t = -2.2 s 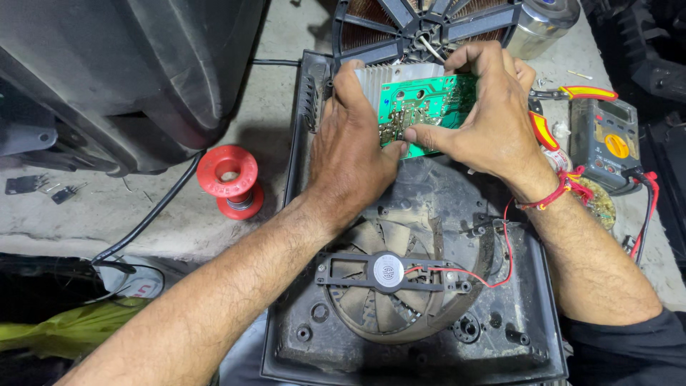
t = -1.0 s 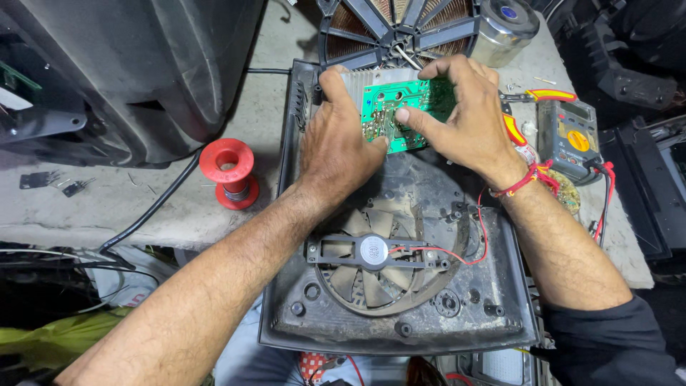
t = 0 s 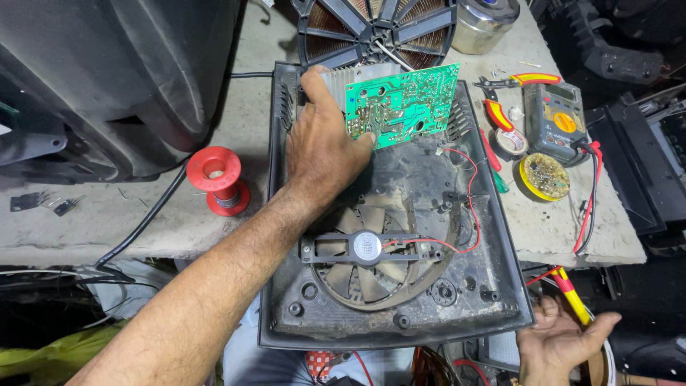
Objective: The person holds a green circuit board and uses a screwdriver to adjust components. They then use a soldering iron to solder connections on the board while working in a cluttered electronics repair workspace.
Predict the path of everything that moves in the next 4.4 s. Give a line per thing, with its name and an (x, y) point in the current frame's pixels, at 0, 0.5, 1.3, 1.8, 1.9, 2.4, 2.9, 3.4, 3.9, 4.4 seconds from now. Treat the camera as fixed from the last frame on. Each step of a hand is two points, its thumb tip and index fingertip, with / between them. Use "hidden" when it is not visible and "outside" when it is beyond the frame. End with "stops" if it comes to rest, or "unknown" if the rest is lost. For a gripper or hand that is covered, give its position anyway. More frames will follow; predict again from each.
green circuit board with heatsink: (396, 105) (392, 104) (391, 112) (368, 113) (368, 112) (381, 109) (381, 109) (382, 108) (394, 112) (396, 98)
yellow and red soldering iron: (580, 310) outside outside outside outside outside outside outside outside (602, 56)
left hand: (369, 134)/(319, 70) (371, 143)/(331, 88) (379, 148)/(361, 141) (353, 155)/(329, 156) (353, 155)/(332, 156) (369, 149)/(351, 142) (369, 149)/(351, 145) (368, 149)/(351, 144) (376, 144)/(340, 108) (371, 127)/(320, 65)
right hand: (610, 316)/(563, 300) outside outside outside outside outside outside outside outside (642, 48)/(616, 66)

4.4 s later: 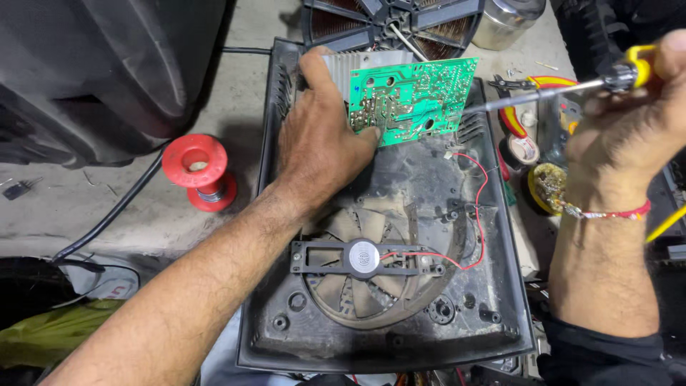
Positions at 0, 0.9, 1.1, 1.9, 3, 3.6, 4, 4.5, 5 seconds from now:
yellow and red soldering iron: (632, 71) (507, 63) (508, 65) (508, 88) (518, 86) (507, 132) (489, 173) (498, 159) (532, 150)
left hand: (372, 129)/(320, 56) (372, 128)/(321, 68) (373, 127)/(320, 65) (372, 125)/(321, 64) (377, 127)/(320, 65) (376, 126)/(325, 70) stops
right hand: (677, 66)/(644, 83) (522, 44)/(515, 57) (522, 50)/(516, 63) (505, 81)/(519, 75) (511, 93)/(521, 75) (492, 136)/(505, 113) (476, 175)/(488, 155) (489, 166)/(501, 145) (521, 154)/(536, 135)

